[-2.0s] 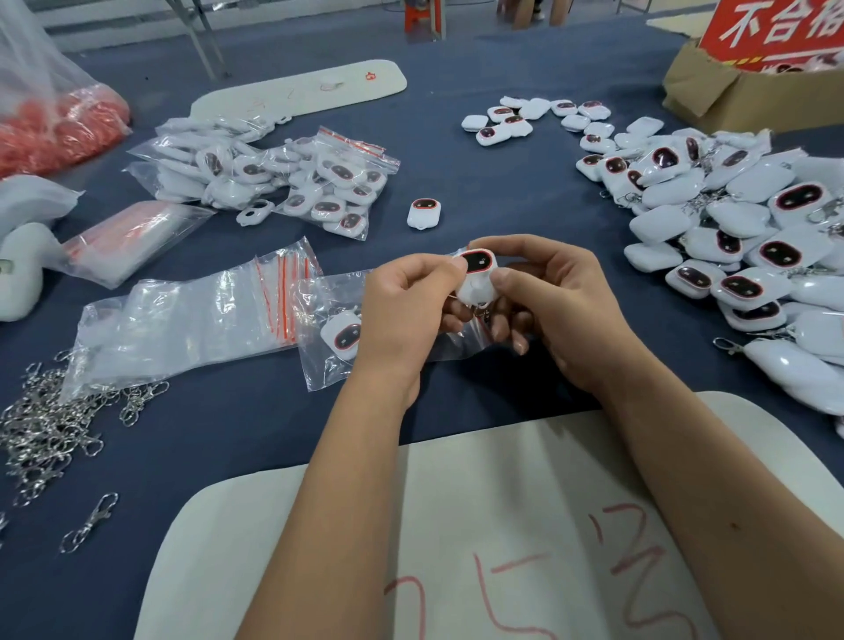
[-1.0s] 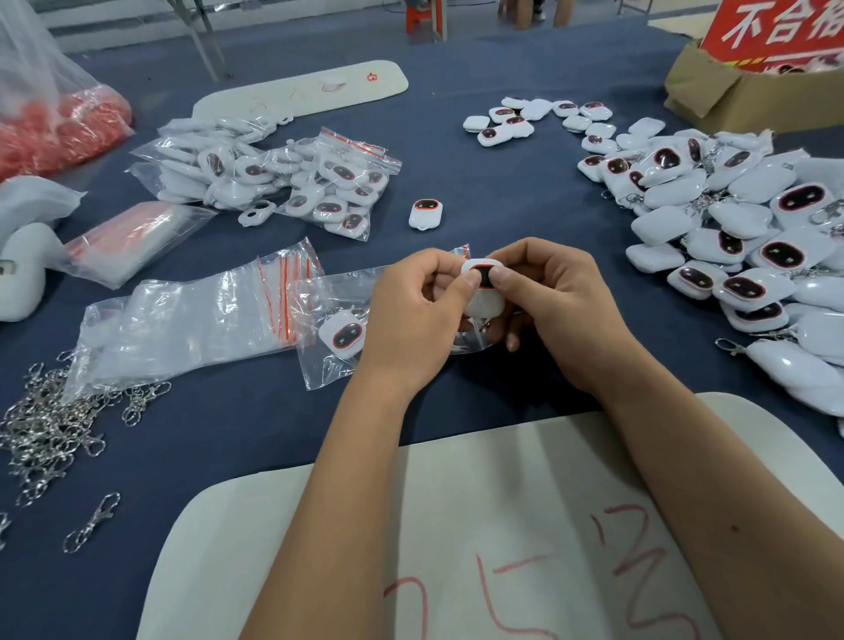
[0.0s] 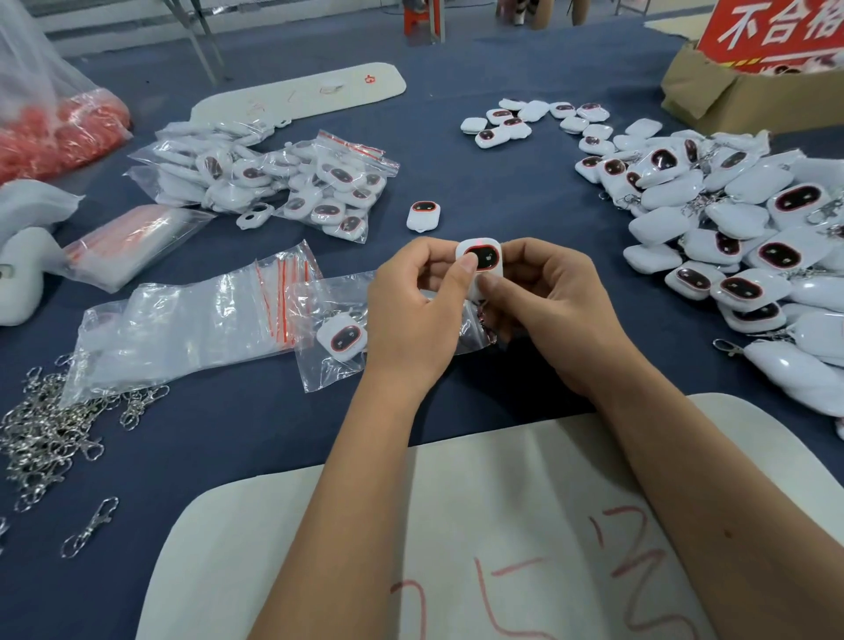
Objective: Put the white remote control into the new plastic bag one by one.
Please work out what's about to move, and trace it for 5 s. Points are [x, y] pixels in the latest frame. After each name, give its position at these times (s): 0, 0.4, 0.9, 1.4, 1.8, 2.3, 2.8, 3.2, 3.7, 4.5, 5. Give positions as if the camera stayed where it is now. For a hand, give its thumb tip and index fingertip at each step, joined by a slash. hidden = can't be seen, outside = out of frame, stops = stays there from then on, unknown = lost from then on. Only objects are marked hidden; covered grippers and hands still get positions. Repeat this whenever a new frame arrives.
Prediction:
clear zip bag with red seal: [376, 327] [380, 321] [371, 318] [370, 316] [371, 311] [385, 319] [389, 320] [379, 326] stops
white keychain remote: [479, 265] [533, 229] [494, 260] [467, 277] [423, 289] [359, 305] stops
white keychain remote: [653, 257] [653, 257] [653, 257] [653, 257] [653, 257] [601, 267] [555, 276] [500, 287] [488, 295] [486, 289] [483, 289]
left hand: [463, 258]/[466, 262] [437, 275]/[440, 286] [437, 298]/[440, 288] [456, 274]/[452, 274] [448, 260]/[449, 258] [473, 280]/[473, 277] [464, 296]/[468, 285] [480, 271]/[478, 262] [469, 283]/[474, 282] [466, 282]/[471, 289] [464, 277]/[466, 285]
right hand: [482, 281]/[479, 275] [528, 243]/[525, 244] [495, 252]/[500, 254] [474, 275]/[483, 267] [482, 256]/[439, 293] [586, 242]/[582, 243] [559, 282]/[540, 252] [500, 252]/[489, 262] [488, 259]/[493, 260] [492, 256]/[488, 271] [491, 256]/[483, 278]

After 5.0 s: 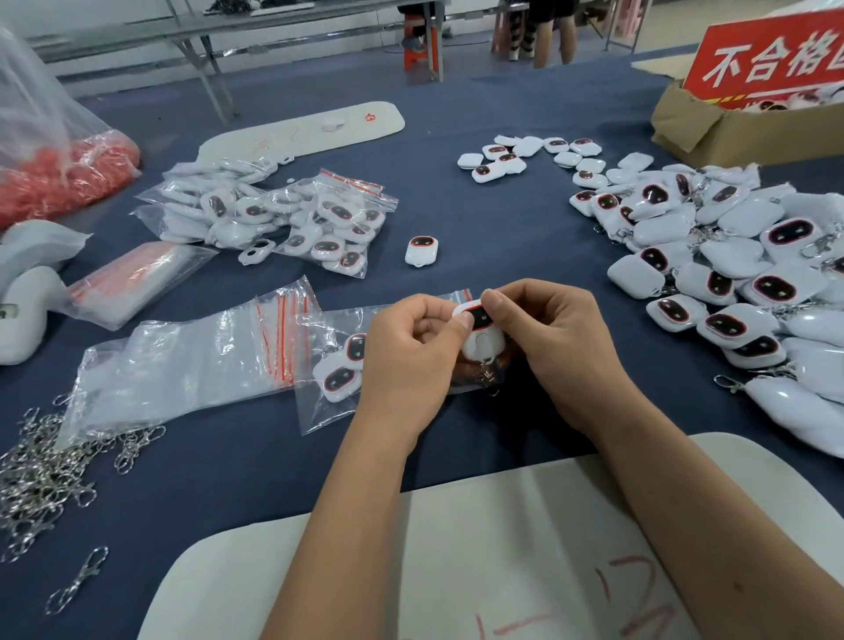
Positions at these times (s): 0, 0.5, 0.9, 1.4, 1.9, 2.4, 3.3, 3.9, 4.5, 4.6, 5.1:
white keychain remote: [479, 330] [477, 329] [477, 330] [470, 315] [481, 303] [499, 291] [484, 289] [539, 265] [507, 274] [488, 284] [458, 329]
left hand: [461, 315]/[463, 323] [463, 313]/[465, 320] [462, 315]/[466, 322] [455, 309]/[460, 307] [458, 314]/[468, 289] [470, 327]/[433, 329] [439, 329]/[439, 323] [461, 341]/[446, 341] [436, 342]/[450, 337] [433, 338]/[448, 336] [424, 302]/[422, 296]
right hand: [487, 294]/[479, 315] [484, 310]/[477, 316] [485, 312]/[478, 317] [471, 327]/[468, 313] [475, 316]/[477, 304] [495, 301]/[495, 294] [477, 298]/[479, 299] [530, 268]/[529, 276] [498, 280]/[497, 288] [483, 293]/[488, 298] [450, 356]/[448, 344]

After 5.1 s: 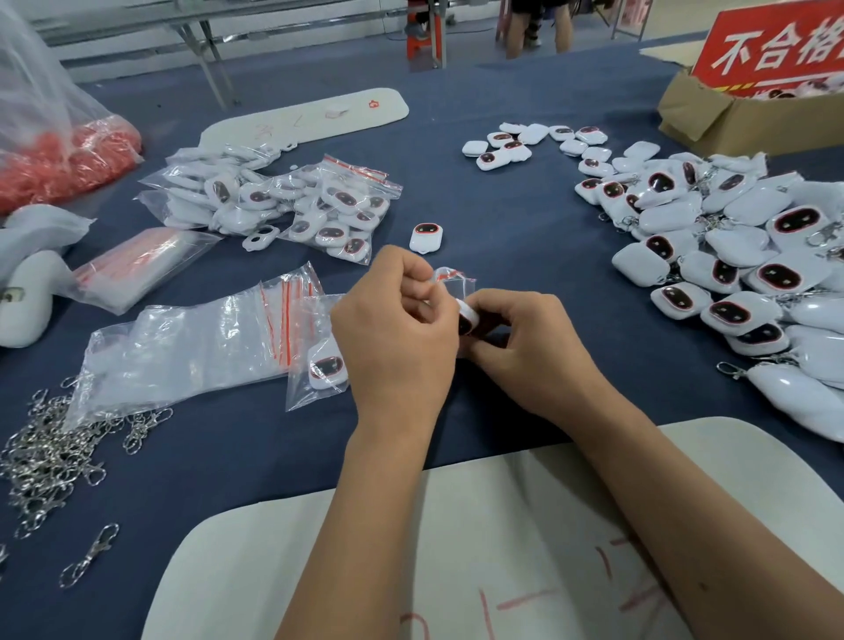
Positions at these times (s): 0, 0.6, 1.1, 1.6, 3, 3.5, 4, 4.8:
white keychain remote: [463, 314] [429, 319] [400, 324] [400, 324] hidden hidden hidden hidden
white keychain remote: [640, 264] [640, 264] [624, 261] [529, 294] [472, 296] [461, 296] [463, 298] [477, 302]
white keychain remote: [681, 300] [681, 300] [682, 297] [630, 295] [596, 307] stops
left hand: [430, 286]/[429, 280] [448, 286]/[452, 283] [521, 331]/[514, 330] [519, 337]/[527, 332] [454, 289]/[466, 299] [455, 294]/[459, 278] [458, 294]/[462, 283] [480, 321]/[479, 285]
right hand: [455, 341]/[453, 329] [479, 331]/[446, 336] [556, 307]/[577, 279] [532, 303]/[525, 279] [485, 295]/[513, 315] [477, 297]/[468, 297] [480, 291]/[468, 299] [487, 291]/[480, 307]

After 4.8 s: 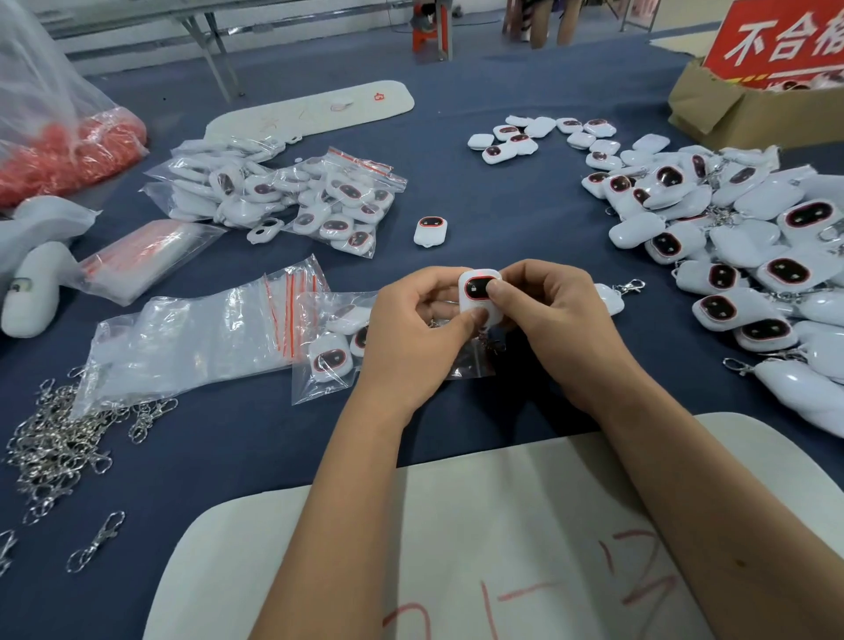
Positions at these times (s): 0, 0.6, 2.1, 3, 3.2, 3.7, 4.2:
clear zip bag with red seal: [386, 343] [386, 343] [380, 339] [365, 333] [364, 334] [387, 337] [376, 339]
white keychain remote: [481, 296] [477, 294] [512, 272] hidden hidden [353, 356] [353, 356]
white keychain remote: [607, 300] [607, 300] [607, 300] [607, 300] [607, 300] [585, 289] [564, 279]
left hand: [484, 315]/[484, 279] [485, 309]/[481, 282] [455, 324]/[451, 308] [450, 270]/[451, 278] [451, 269]/[451, 278] [498, 312]/[506, 308] [517, 333]/[520, 308]
right hand: [492, 285]/[484, 301] [489, 283]/[482, 297] [541, 265]/[526, 262] [481, 330]/[443, 328] [498, 326]/[447, 316] [550, 321]/[552, 287] [527, 248]/[554, 275]

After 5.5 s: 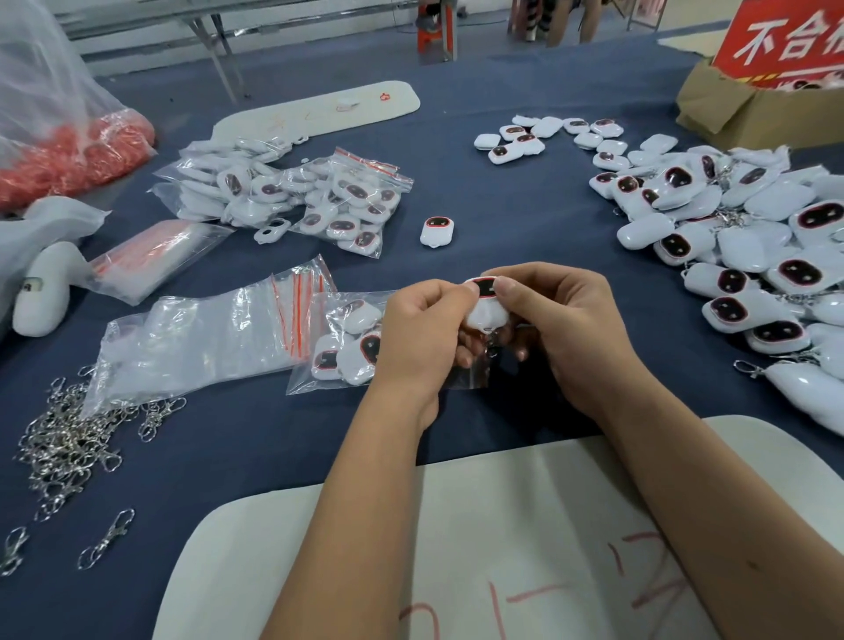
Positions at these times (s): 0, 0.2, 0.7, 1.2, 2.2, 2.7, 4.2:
white keychain remote: [485, 303] [485, 303] [486, 299] [489, 295] [486, 296] [476, 287] [494, 302]
left hand: [469, 291]/[478, 310] [468, 291]/[479, 310] [469, 286]/[470, 308] [475, 284]/[476, 301] [494, 309]/[480, 304] [482, 301]/[477, 294] [476, 291]/[475, 298]

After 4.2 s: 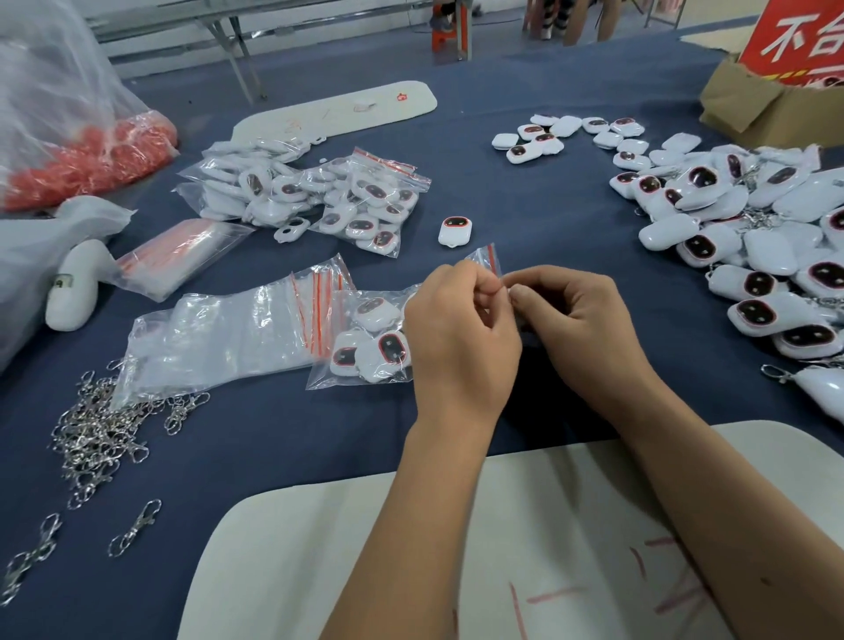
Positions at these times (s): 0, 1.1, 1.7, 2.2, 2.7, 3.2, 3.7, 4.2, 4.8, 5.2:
clear zip bag with red seal: [406, 330] [406, 332] [408, 330] [420, 334] stops
white keychain remote: [770, 314] [770, 314] [770, 314] [684, 307] [608, 300] [541, 285] [529, 288] [525, 294] [518, 298] [512, 285]
white keychain remote: [742, 284] [742, 284] [742, 284] [725, 284] [706, 285] stops
left hand: [496, 291]/[495, 298] [482, 287]/[489, 279] [496, 270]/[494, 278] [509, 317]/[520, 318] [493, 314]/[507, 311] [501, 283]/[506, 257] [522, 284]/[508, 306] [504, 290]/[507, 292] [481, 289]/[499, 294] [480, 281]/[494, 282]
right hand: [518, 292]/[494, 291] [508, 307]/[468, 301] [517, 276]/[473, 288] [643, 279]/[685, 243] [574, 294]/[568, 269] [521, 298]/[537, 274] [555, 267]/[533, 266] [542, 275]/[526, 265] [537, 274]/[517, 273] [521, 283]/[511, 255]

